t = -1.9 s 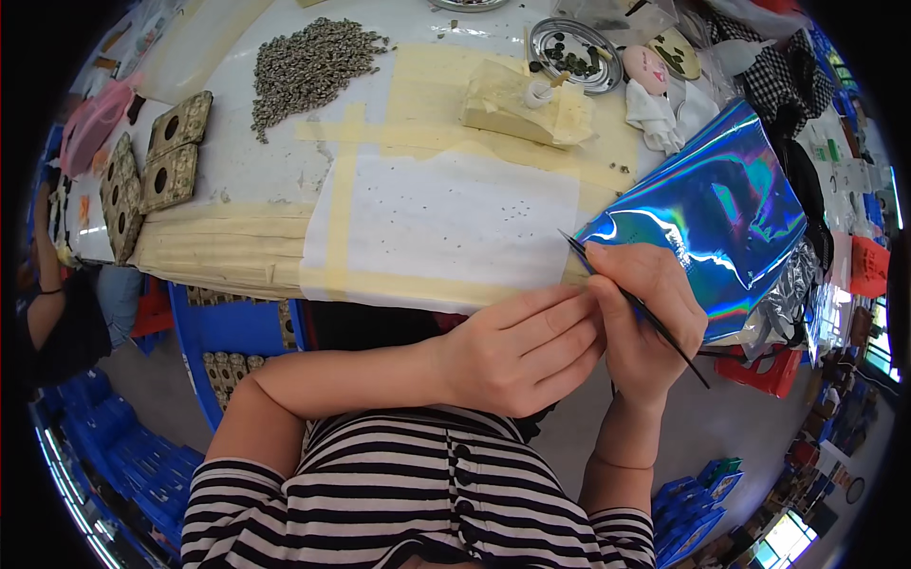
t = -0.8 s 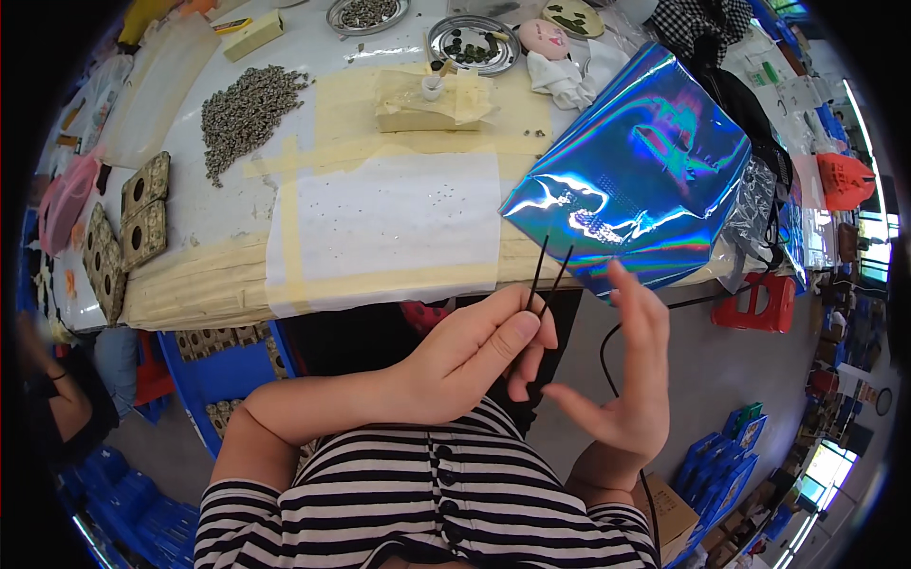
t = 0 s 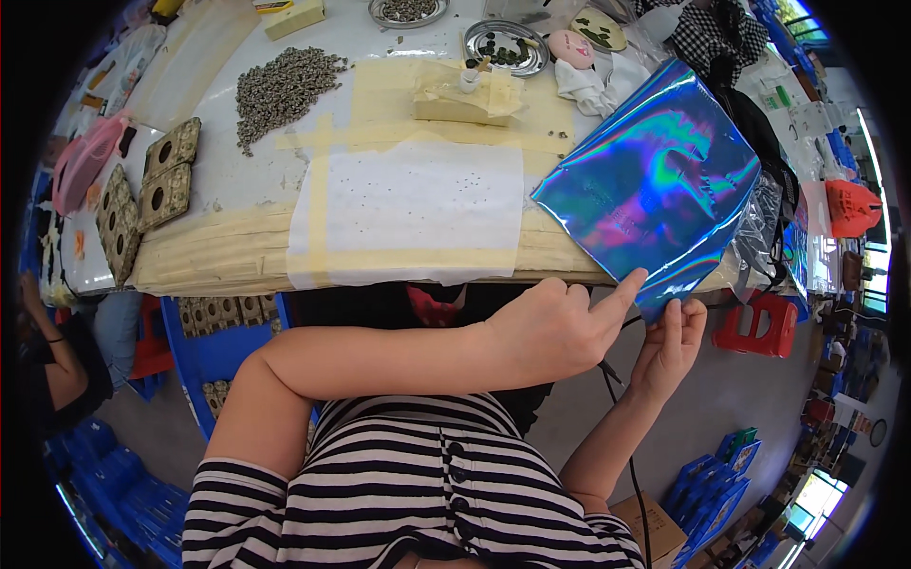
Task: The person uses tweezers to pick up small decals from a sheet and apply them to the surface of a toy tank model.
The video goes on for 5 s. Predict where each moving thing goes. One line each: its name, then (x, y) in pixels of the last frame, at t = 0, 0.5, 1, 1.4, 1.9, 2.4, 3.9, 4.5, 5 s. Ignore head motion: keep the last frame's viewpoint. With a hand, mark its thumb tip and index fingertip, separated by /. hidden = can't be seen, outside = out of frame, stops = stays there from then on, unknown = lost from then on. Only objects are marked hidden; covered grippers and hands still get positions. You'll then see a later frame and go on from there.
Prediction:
black tweezers: (608, 371) (736, 320) (776, 286) (764, 296) (744, 304) (627, 342) (518, 330) (527, 321) (523, 320)
blue holographic decal sheet: (655, 188) (691, 144) (700, 114) (698, 120) (691, 129) (659, 167) (643, 165) stops
slim metal craft knife: hidden hidden hidden hidden hidden (778, 339) (599, 284) stops
left hand: (586, 322)/(599, 300) (686, 276)/(708, 243) (707, 255)/(725, 228) (711, 269)/(719, 239) (687, 264)/(708, 238) (576, 312)/(631, 278) (512, 306)/(521, 358) (524, 330)/(555, 337) (520, 331)/(544, 340)
right hand: (681, 303)/(683, 304) (724, 263)/(715, 255) (666, 222)/(670, 203) (669, 222)/(678, 200) (678, 248)/(684, 226) (768, 364)/(748, 354) (624, 321)/(612, 269) (621, 329)/(604, 274) (624, 330)/(613, 275)

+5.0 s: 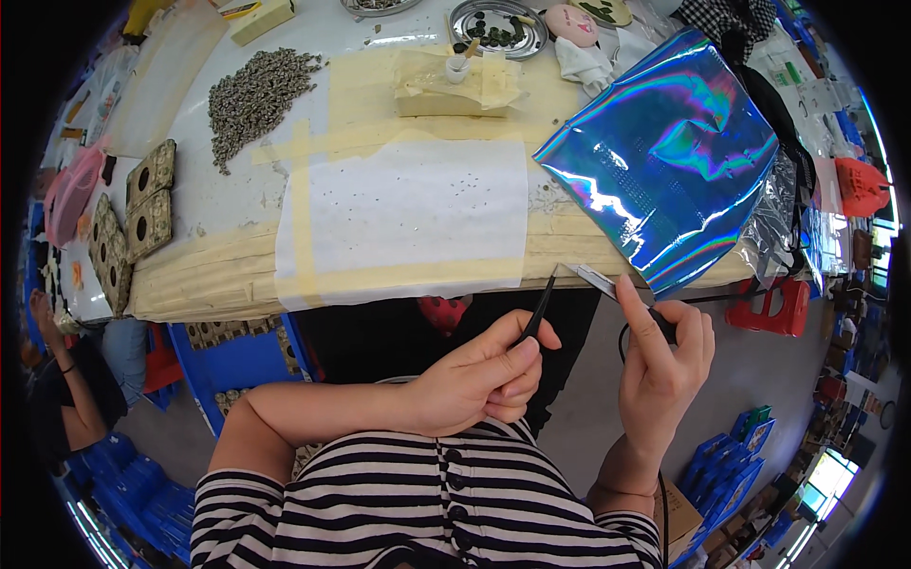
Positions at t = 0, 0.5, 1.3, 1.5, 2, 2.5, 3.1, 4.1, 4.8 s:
black tweezers: (532, 327) (523, 342) (525, 329) (522, 337) (518, 331) (503, 352) (482, 367) (466, 346) (468, 354)
slim metal craft knife: (606, 286) (617, 280) (596, 276) (592, 278) (647, 259) (687, 17) hidden hidden hidden
cream disc with dark green parts: (602, 9) (602, 9) (602, 9) (602, 9) (602, 9) (602, 9) (602, 9) (592, 2) outside
left hand: (529, 339)/(555, 348) (529, 334)/(543, 353) (519, 301)/(525, 355) (519, 299)/(521, 358) (513, 295)/(503, 358) (502, 317)/(486, 391) (481, 328)/(471, 401) (456, 315)/(454, 385) (459, 322)/(457, 391)
right hand: (640, 332)/(627, 277) (641, 327)/(630, 273) (625, 322)/(613, 272) (625, 324)/(612, 274) (668, 292)/(668, 251) (700, 18)/(685, 7) outside (618, 12)/(626, 11) (624, 3)/outside

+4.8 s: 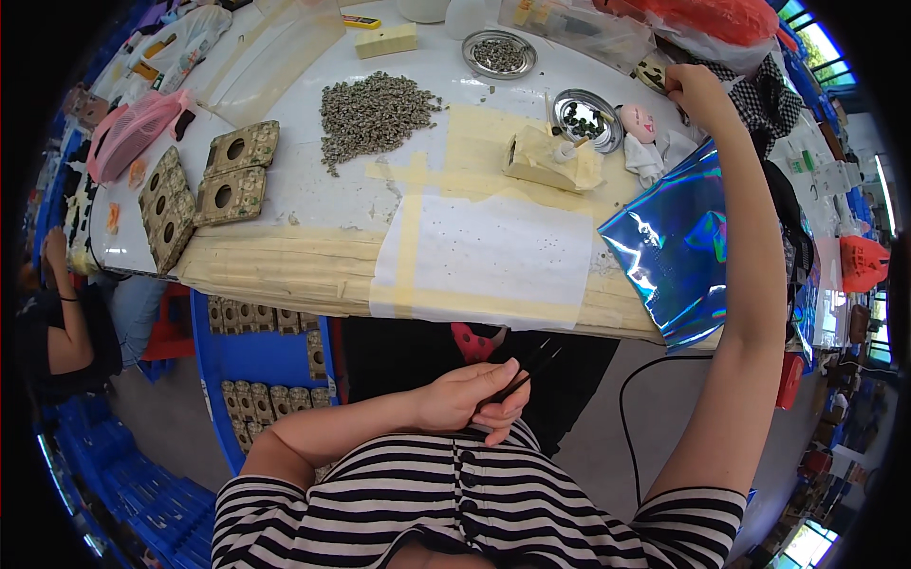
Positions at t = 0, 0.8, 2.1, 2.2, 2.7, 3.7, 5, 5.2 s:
black tweezers: (515, 381) (538, 392) (558, 399) (507, 363) (617, 385) (691, 385) (680, 349) (672, 354)
metal dish of dark green parts: (587, 121) (587, 118) (659, 74) stops
left hand: (512, 353)/(500, 411) (530, 386)/(540, 423) (561, 387)/(575, 412) (497, 341)/(528, 364) (593, 381)/(620, 383) (617, 372)/(629, 323) (597, 353)/(601, 336) (595, 351)/(587, 343)
right hand: (674, 96)/(672, 87) (616, 152)/(618, 143) (637, 109)/(637, 100) (661, 166)/(662, 137) (605, 452)/(618, 400) (687, 349)/(683, 369) (642, 327)/(671, 299) (633, 329)/(656, 307)

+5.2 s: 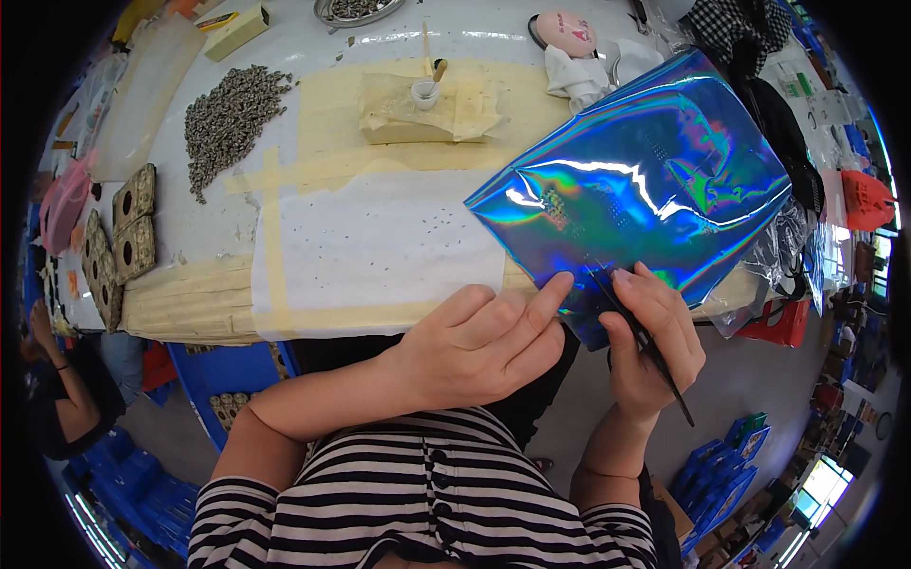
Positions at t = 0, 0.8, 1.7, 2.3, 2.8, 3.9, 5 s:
black tweezers: (643, 343) (627, 326) (613, 324) (613, 322) (613, 321) (629, 307) (626, 317)
left hand: (546, 337)/(531, 330) (542, 328)/(524, 323) (550, 322)/(518, 327) (549, 321)/(519, 324) (551, 336)/(518, 339) (558, 344)/(504, 321) (547, 334)/(503, 307)
right hand: (590, 310)/(618, 280) (574, 282)/(596, 257) (560, 277)/(580, 249) unknown

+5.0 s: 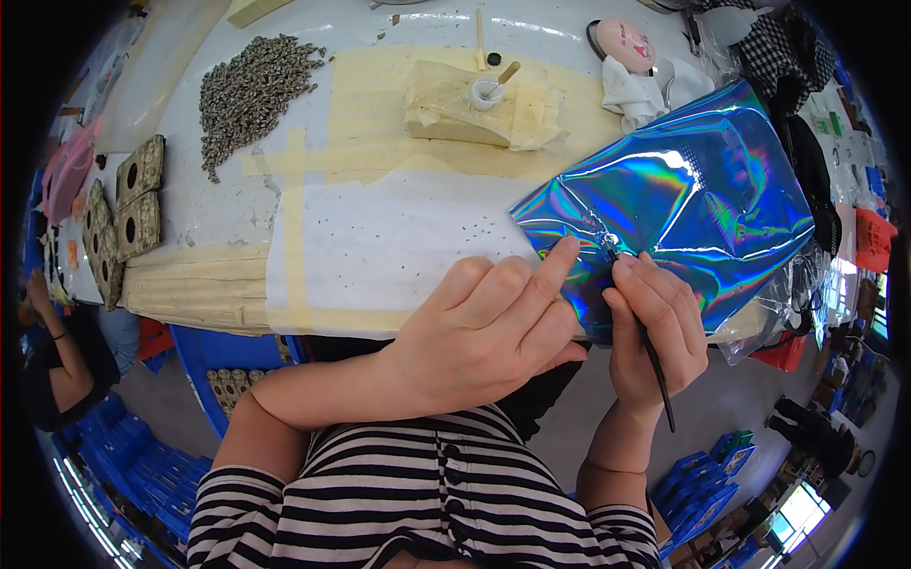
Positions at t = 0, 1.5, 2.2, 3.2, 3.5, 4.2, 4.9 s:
black tweezers: (648, 343) (575, 363) (625, 364) (644, 340) (645, 340) (581, 357) (651, 339)
left hand: (567, 349)/(529, 319) (543, 375)/(470, 354) (533, 360)/(466, 340) (582, 350)/(539, 313) (582, 350)/(539, 312) (528, 401)/(448, 366) (579, 381)/(520, 338)
right hand: (597, 285)/(617, 266) (523, 325)/(537, 295) (558, 330)/(591, 297) (593, 286)/(613, 262) (592, 287)/(612, 261) (521, 313)/(531, 288) (599, 289)/(622, 267)

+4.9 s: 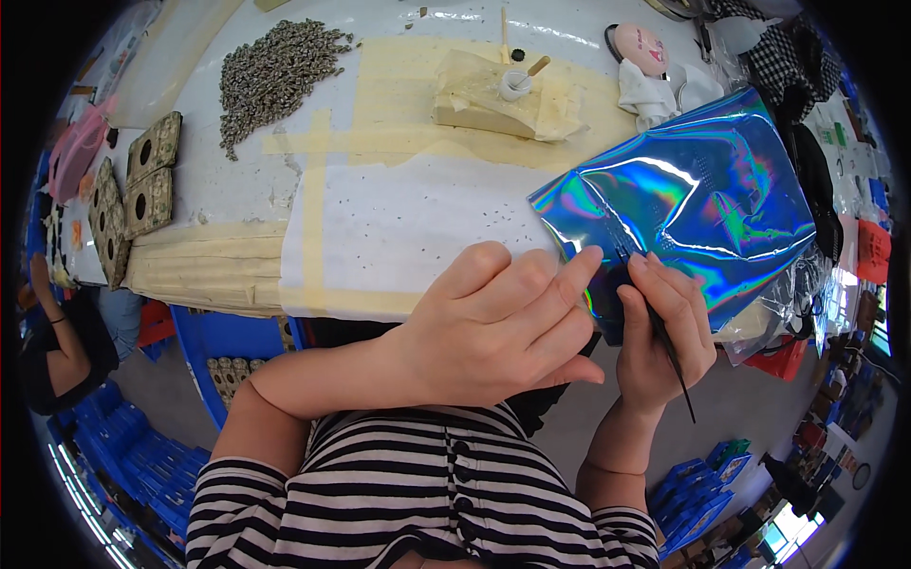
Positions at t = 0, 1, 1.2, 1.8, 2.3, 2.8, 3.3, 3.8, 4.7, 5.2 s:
black tweezers: (660, 331) (661, 325) (658, 329) (658, 330) (656, 331) (651, 334) (660, 327) (649, 335) (617, 350) (628, 345)
right hand: (611, 282)/(634, 260) (612, 276)/(630, 253) (609, 276)/(628, 253) (609, 278)/(629, 255) (607, 277)/(629, 252) (603, 277)/(627, 253) (609, 276)/(629, 250) (601, 278)/(622, 254) (563, 311)/(586, 281) (569, 308)/(593, 276)

